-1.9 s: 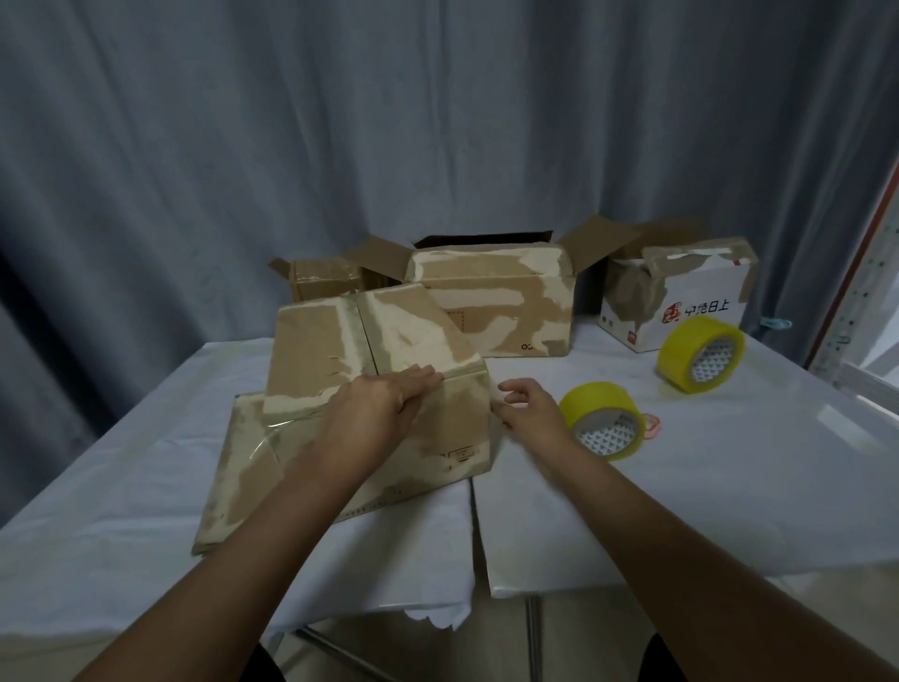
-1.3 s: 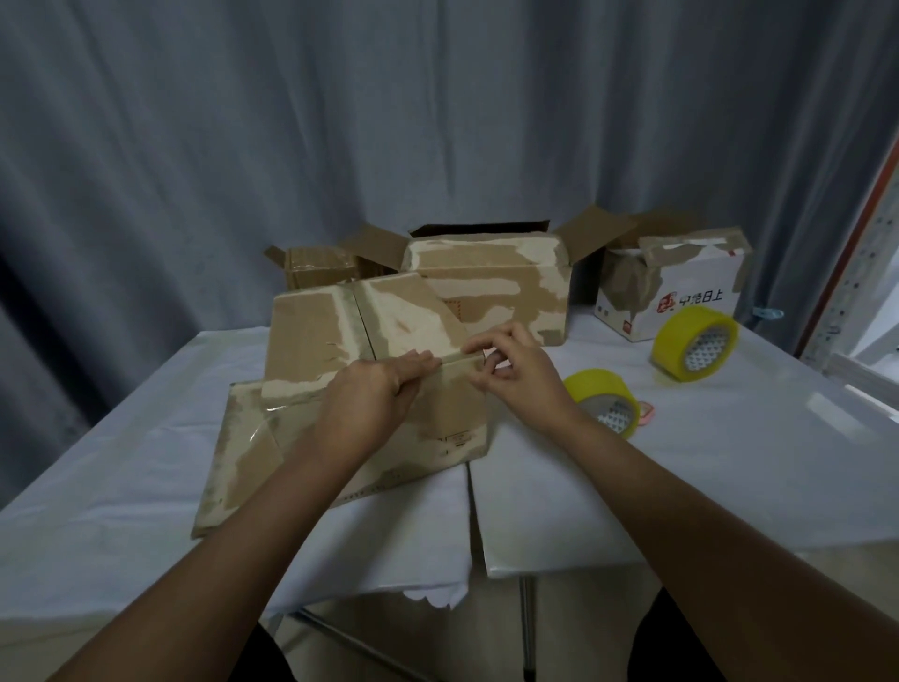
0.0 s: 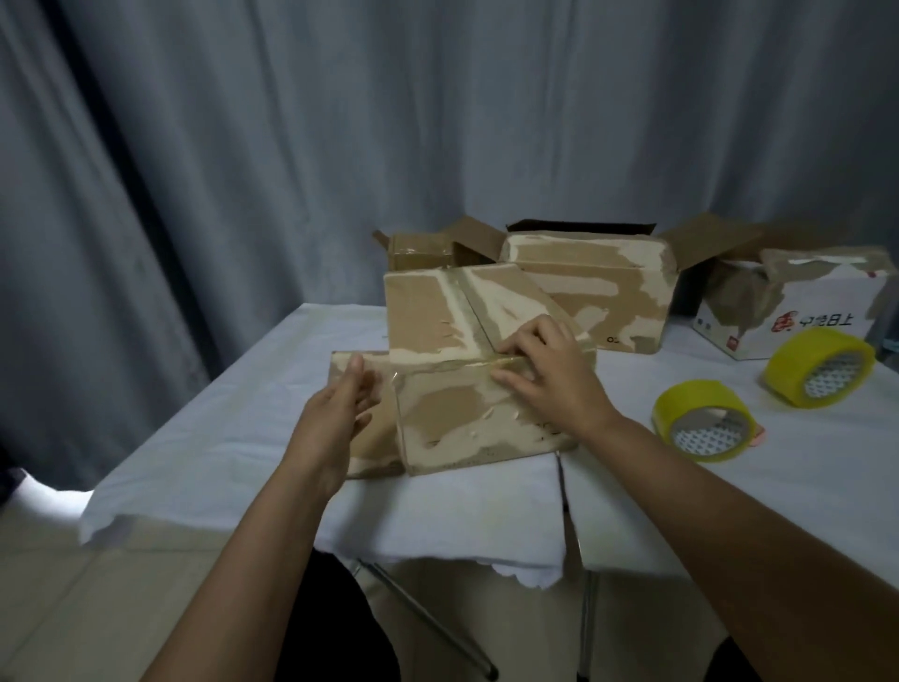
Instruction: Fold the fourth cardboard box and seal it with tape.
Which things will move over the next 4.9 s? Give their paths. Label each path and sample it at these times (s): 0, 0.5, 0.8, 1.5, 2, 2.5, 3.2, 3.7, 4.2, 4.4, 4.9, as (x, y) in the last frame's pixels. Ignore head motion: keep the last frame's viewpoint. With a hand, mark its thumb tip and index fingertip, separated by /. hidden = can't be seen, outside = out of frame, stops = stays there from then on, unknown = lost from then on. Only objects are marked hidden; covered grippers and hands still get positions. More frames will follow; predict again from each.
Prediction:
cardboard box with barcode labels: (480, 368) (478, 362) (480, 367) (482, 361) (477, 366) (476, 360) (375, 376) (347, 364) (375, 370) (370, 365) (385, 366)
left hand: (361, 357)/(381, 374) (377, 369)/(381, 375) (381, 375)/(368, 374) (408, 386)/(405, 361) (410, 383)/(409, 361) (412, 360)/(393, 358) (394, 402)/(412, 356) (304, 379)/(309, 334) (316, 362)/(340, 321) (414, 343)/(408, 310) (418, 403)/(412, 342)
right hand: (494, 371)/(501, 351) (405, 367)/(403, 356) (410, 372)/(408, 362) (418, 372)/(411, 360) (559, 356)/(540, 328) (598, 330)/(578, 330) (538, 347)/(527, 343) (469, 286)/(460, 306) (482, 362)/(461, 366) (524, 312)/(511, 316) (497, 284)/(495, 300)

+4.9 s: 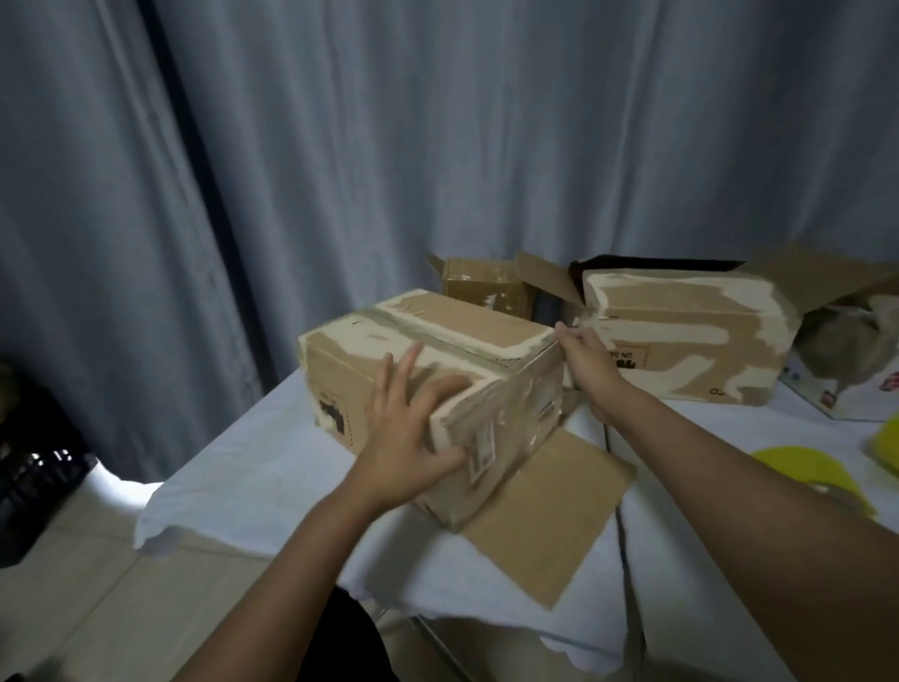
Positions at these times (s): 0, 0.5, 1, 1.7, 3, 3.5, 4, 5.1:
cardboard box with barcode labels: (435, 401) (484, 424) (499, 406) stops
yellow tape roll: (815, 481) (815, 481) (815, 481) (808, 514) (768, 561) (697, 553) (692, 480) (687, 416)
left hand: (470, 449)/(468, 382) (434, 437)/(401, 376) (499, 442)/(516, 390) (611, 514)/(637, 518) (661, 474)/(667, 494) (601, 446)/(579, 469) (387, 352)/(383, 381) (387, 377)/(381, 403)
right hand: (558, 321)/(555, 337) (608, 406)/(608, 406) (677, 418)/(666, 411) (743, 494)/(755, 467) (672, 474)/(672, 482) (652, 465)/(654, 482) (638, 407)/(660, 426) (617, 370)/(656, 374)

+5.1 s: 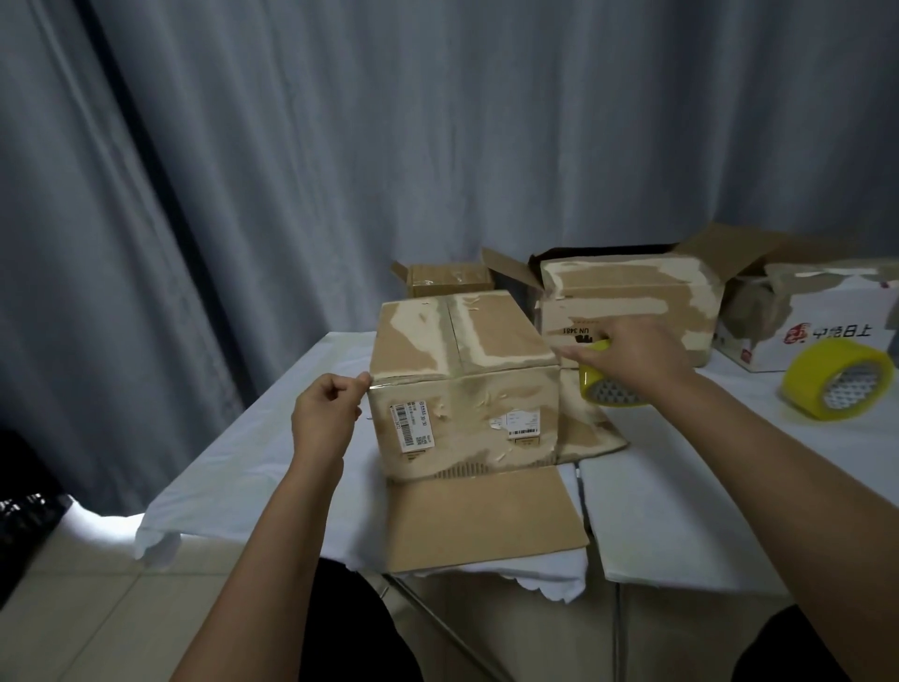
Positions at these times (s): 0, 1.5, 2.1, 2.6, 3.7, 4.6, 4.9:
yellow tape roll: (615, 374) (608, 377) (620, 383) (618, 387) (610, 401) stops
small pink cutter: (780, 440) (780, 440) (780, 440) (780, 440) (780, 440) (683, 419) (667, 419)
left hand: (364, 370)/(360, 394) (308, 368)/(304, 380) (469, 374)/(483, 368) (517, 372)/(537, 370) (522, 374)/(541, 367) (513, 379)/(537, 368) (512, 379)/(537, 366)
right hand: (560, 344)/(594, 346) (556, 353)/(603, 366) (561, 354)/(612, 364) (606, 355)/(592, 372) (600, 378)/(594, 389) (685, 424)/(667, 415) (662, 423)/(647, 417)

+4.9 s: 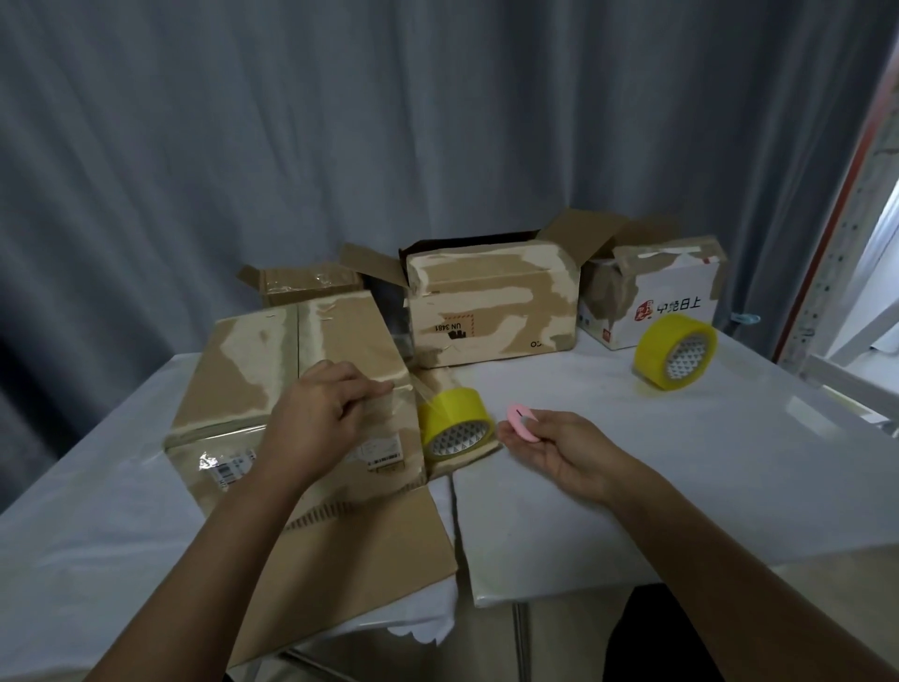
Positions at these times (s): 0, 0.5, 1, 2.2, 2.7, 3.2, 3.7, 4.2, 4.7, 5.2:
yellow tape roll: (455, 423) (455, 423) (455, 423) (455, 423) (511, 433) (523, 465) (516, 470) (504, 476) (535, 454) (612, 397)
small pink cutter: (523, 423) (455, 397) (454, 402) (451, 381) (544, 401) (549, 426) (535, 432) (520, 443) hidden hidden
left hand: (360, 401)/(386, 384) (359, 401)/(386, 382) (356, 401)/(387, 385) (357, 400)/(388, 383) (483, 481)/(485, 414) (491, 457)/(506, 427) (490, 430)/(490, 427) (473, 435)/(475, 436) (509, 438)/(496, 430) (544, 422)/(550, 425)
right hand: (524, 423)/(509, 419) (451, 387)/(446, 395) (453, 395)/(445, 408) (441, 391)/(427, 394) (520, 419)/(519, 394) (515, 439)/(520, 416) (498, 446)/(504, 420) (483, 458)/(490, 429) (517, 394)/(538, 426) (633, 379)/(641, 362)

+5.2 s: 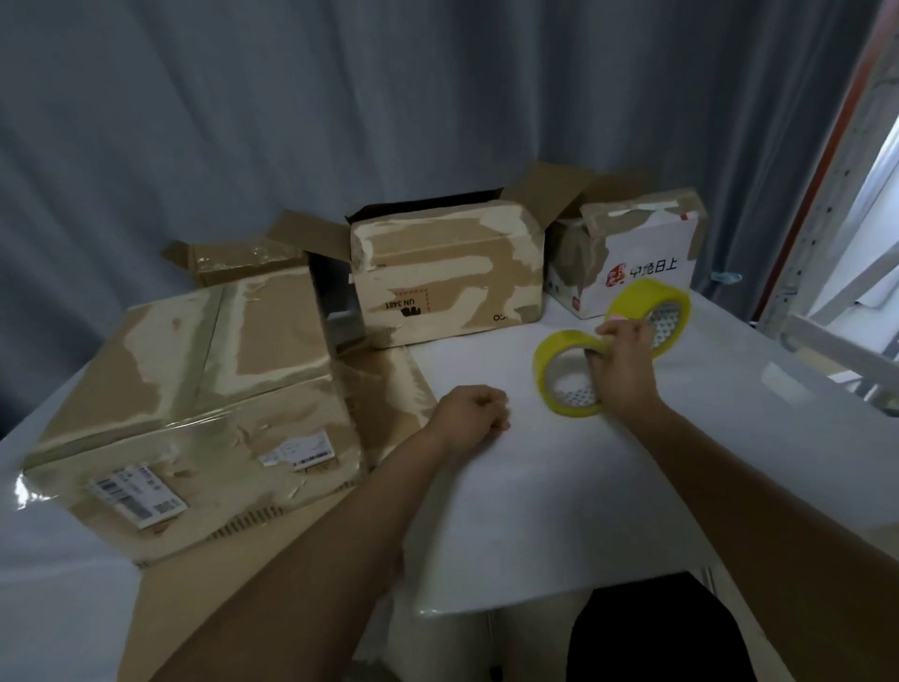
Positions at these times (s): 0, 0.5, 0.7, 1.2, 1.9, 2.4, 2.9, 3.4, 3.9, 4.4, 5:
left hand: (499, 405)/(506, 407) (482, 432)/(498, 433) (440, 461)/(457, 459) (219, 406)/(255, 384) (230, 424)/(253, 392) (233, 425)/(251, 394) (234, 422)/(251, 393) (235, 427)/(254, 395) (235, 427)/(252, 391) outside/(26, 474) (3, 486)/(25, 491)
right hand: (596, 354)/(605, 334) (552, 352)/(532, 349) (525, 418)/(505, 411) (383, 329)/(356, 391) (363, 364)/(363, 376) (345, 388)/(347, 387) (319, 391)/(313, 379) (288, 405)/(305, 380) (250, 385)/(263, 381) (169, 420)/(182, 404) (94, 457)/(81, 422)

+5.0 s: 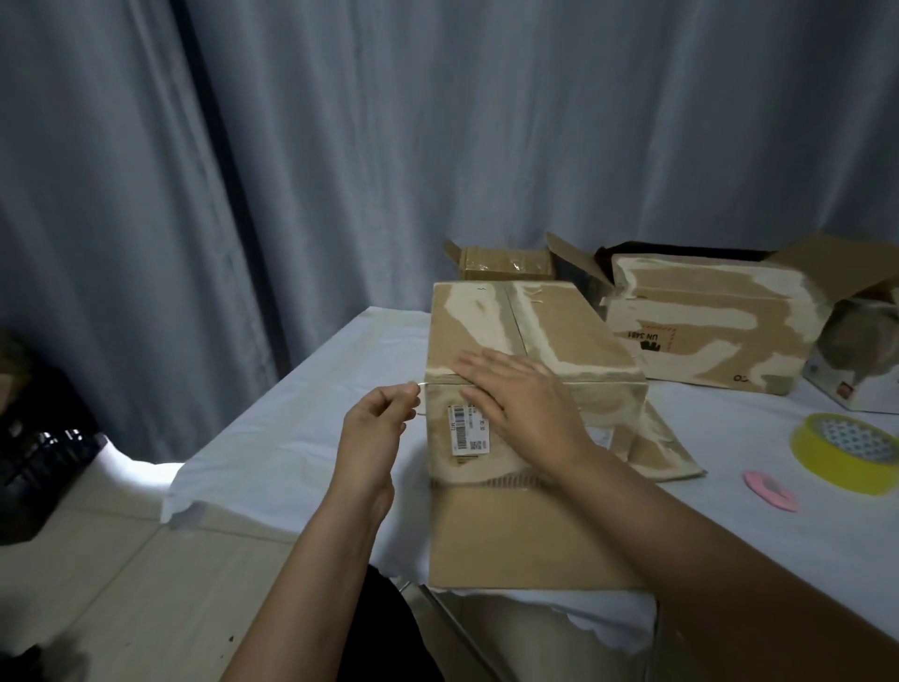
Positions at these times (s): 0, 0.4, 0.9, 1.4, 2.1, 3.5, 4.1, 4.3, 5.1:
cardboard box with barcode labels: (531, 384) (530, 383) (534, 385) (534, 382) (541, 382) (537, 384) (487, 342) (470, 226) (576, 380)
left hand: (413, 386)/(420, 394) (418, 383)/(424, 382) (428, 405)/(432, 367) (450, 399)/(434, 381) (538, 394)/(555, 366) (470, 341)/(429, 304) (396, 312)/(405, 291) (436, 269)/(397, 166) (491, 404)/(517, 364)
right hand: (465, 386)/(453, 358) (465, 386)/(453, 359) (465, 385)/(454, 358) (465, 386)/(454, 358) (678, 395)/(674, 387) (640, 351)/(633, 339) (614, 340)/(605, 315) (586, 388)/(590, 333) (740, 350)/(720, 354)

